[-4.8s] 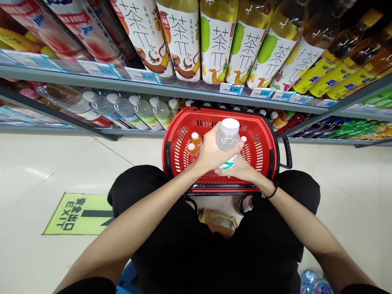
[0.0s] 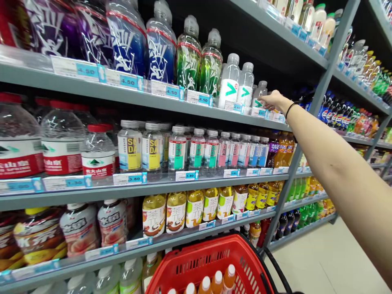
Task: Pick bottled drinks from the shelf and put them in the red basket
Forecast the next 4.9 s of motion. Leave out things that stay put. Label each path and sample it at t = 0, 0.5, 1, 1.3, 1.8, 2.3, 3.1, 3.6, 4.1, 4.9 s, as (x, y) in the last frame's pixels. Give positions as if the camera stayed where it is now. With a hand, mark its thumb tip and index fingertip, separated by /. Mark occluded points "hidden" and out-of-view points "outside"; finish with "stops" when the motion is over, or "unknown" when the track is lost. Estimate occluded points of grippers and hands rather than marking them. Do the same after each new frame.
cloudy white drink bottle with green V label: (260, 99) (260, 97) (295, 74) (291, 151) (219, 292) (217, 288) (218, 293) stops
right hand: (258, 101)/(264, 101) (253, 105)/(260, 106) (279, 88)/(288, 87) (276, 170)/(276, 160) outside outside outside outside stops

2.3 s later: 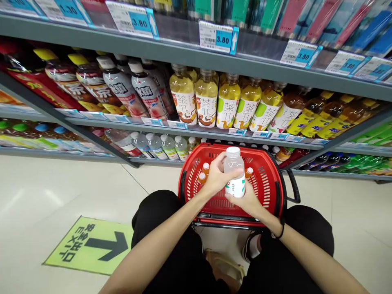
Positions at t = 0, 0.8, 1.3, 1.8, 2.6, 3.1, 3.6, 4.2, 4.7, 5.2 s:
right hand: (225, 195)/(230, 180) (224, 198)/(229, 181) (224, 199)/(229, 183) (224, 198)/(228, 182) (225, 200)/(228, 182) (225, 200)/(229, 183) (224, 199)/(229, 183) (225, 199)/(229, 183) (225, 199)/(229, 184) (233, 197)/(228, 188)

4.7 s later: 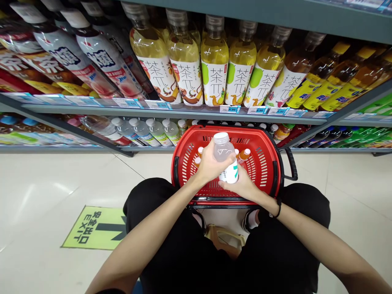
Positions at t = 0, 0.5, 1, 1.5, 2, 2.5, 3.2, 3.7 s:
cloudy white drink bottle with green V label: (225, 158) (228, 158) (230, 159) (238, 169) (232, 153) (228, 153) (223, 157) (225, 156)
left hand: (236, 156)/(228, 145) (235, 151)/(222, 135) (232, 154)/(226, 140) (242, 170)/(234, 145) (234, 151)/(226, 136) (229, 149)/(226, 136) (202, 130)/(219, 137) (205, 129)/(217, 137)
right hand: (218, 183)/(222, 167) (225, 182)/(221, 172) (235, 172)/(221, 171) (237, 167)/(212, 191) (229, 171)/(226, 161) (222, 178)/(234, 152) (214, 189)/(220, 169) (217, 184)/(225, 163)

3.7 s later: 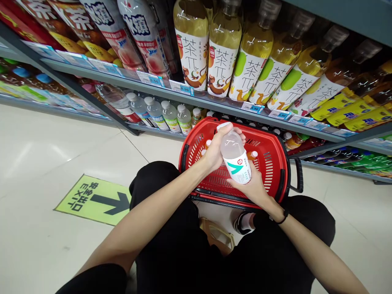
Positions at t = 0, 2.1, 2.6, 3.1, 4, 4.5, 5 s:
cloudy white drink bottle with green V label: (235, 154) (232, 162) stops
left hand: (232, 123)/(238, 134) (247, 163)/(235, 163) unknown

